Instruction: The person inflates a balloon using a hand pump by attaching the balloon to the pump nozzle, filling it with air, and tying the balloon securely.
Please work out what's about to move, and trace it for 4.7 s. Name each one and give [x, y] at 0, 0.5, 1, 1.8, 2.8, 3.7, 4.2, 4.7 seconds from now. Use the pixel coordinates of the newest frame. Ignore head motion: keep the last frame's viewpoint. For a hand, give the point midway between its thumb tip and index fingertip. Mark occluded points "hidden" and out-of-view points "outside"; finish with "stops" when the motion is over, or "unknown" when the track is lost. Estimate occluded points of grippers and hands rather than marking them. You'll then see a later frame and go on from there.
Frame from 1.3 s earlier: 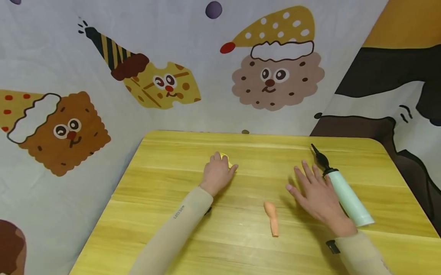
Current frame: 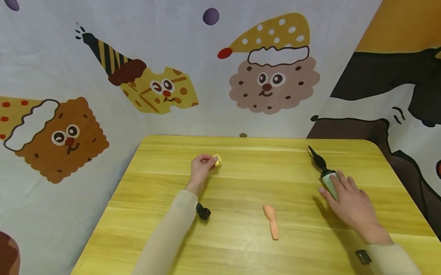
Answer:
mint green hand pump with black nozzle: [331, 184] [336, 187] [331, 182] [275, 196] [262, 200] [257, 198] stops
left hand: [217, 159] [210, 157] [211, 159] [216, 156] [221, 158] [226, 156] [224, 154] [230, 156]
right hand: [329, 183] [337, 185] [337, 185] [278, 197] [265, 199] [260, 196] [257, 196] [256, 194]

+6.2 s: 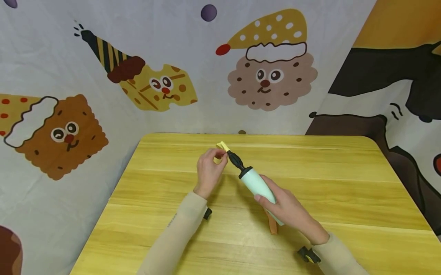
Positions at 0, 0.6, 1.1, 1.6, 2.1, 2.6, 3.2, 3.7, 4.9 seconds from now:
yellow balloon: [223, 146] [222, 145] [212, 149] [212, 151] [210, 155] [208, 154] [206, 157] [199, 149] [197, 143]
mint green hand pump with black nozzle: [257, 187] [257, 187] [250, 189] [248, 190] [248, 192] [245, 191] [241, 191] [239, 192] [237, 190]
left hand: [227, 154] [226, 154] [224, 151] [221, 150] [221, 153] [219, 154] [216, 157] [210, 153] [210, 153]
right hand: [258, 186] [259, 187] [253, 188] [250, 190] [251, 191] [249, 195] [245, 194] [242, 196] [240, 196]

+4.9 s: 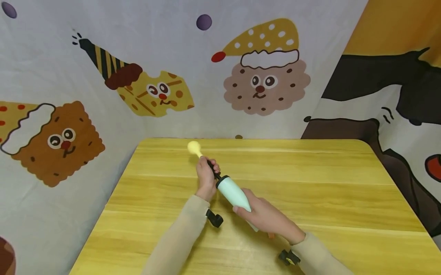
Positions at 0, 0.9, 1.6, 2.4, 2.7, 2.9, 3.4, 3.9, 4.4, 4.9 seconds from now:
yellow balloon: [194, 147] [197, 149] [181, 143] [190, 146] [172, 145] [180, 148] [194, 149] [177, 145] [193, 148] [167, 147]
mint green hand pump with black nozzle: [234, 194] [237, 196] [242, 202] [234, 193] [243, 205] [240, 203] [233, 193] [240, 204] [233, 194] [241, 206]
left hand: [207, 157] [210, 160] [196, 151] [204, 156] [189, 153] [195, 155] [208, 160] [190, 154] [207, 160] [183, 155]
right hand: [236, 199] [240, 201] [249, 208] [239, 198] [249, 209] [246, 207] [237, 197] [246, 208] [236, 197] [246, 209]

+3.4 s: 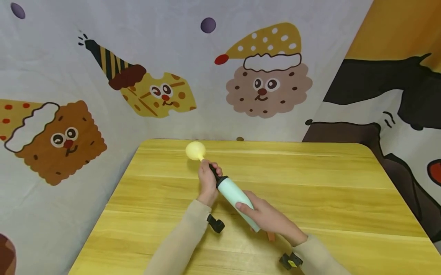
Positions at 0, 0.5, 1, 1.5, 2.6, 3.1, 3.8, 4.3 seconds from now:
yellow balloon: [196, 150] [179, 146] [194, 149] [169, 148] [170, 146] [183, 151] [175, 143] [186, 146]
mint green hand pump with black nozzle: [234, 195] [241, 206] [234, 195] [242, 207] [240, 204] [235, 203] [239, 200] [238, 195]
left hand: [210, 161] [192, 155] [209, 161] [184, 156] [185, 155] [198, 161] [192, 153] [204, 158]
right hand: [238, 199] [247, 210] [237, 198] [247, 211] [246, 207] [239, 205] [243, 208] [246, 207]

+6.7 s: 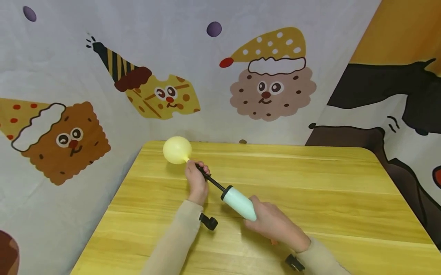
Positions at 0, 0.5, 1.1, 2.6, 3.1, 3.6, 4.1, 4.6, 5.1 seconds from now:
yellow balloon: [177, 150] [194, 156] [175, 148] [173, 150] [189, 154] [175, 151] [182, 151] [193, 157] [167, 151]
mint green hand pump with black nozzle: [239, 203] [237, 198] [250, 209] [246, 205] [238, 200] [243, 202] [246, 205] [239, 199] [252, 209]
left hand: [195, 161] [211, 167] [193, 159] [192, 160] [206, 166] [194, 161] [199, 162] [212, 169] [189, 159]
right hand: [248, 215] [244, 210] [257, 221] [251, 217] [245, 212] [249, 214] [253, 217] [246, 211] [257, 220]

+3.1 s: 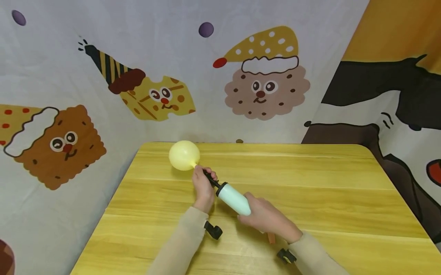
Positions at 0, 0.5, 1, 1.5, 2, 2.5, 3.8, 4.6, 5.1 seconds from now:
yellow balloon: [185, 155] [171, 152] [177, 152] [189, 158] [163, 153] [180, 154] [177, 152] [171, 150] [167, 156]
mint green hand pump with black nozzle: [234, 200] [239, 202] [243, 204] [236, 198] [248, 208] [236, 202] [238, 203] stops
left hand: [202, 167] [190, 162] [195, 163] [208, 169] [185, 160] [200, 165] [196, 163] [191, 160] [189, 164]
right hand: [241, 212] [246, 213] [249, 216] [242, 210] [254, 219] [243, 214] [244, 215] [247, 214] [248, 216]

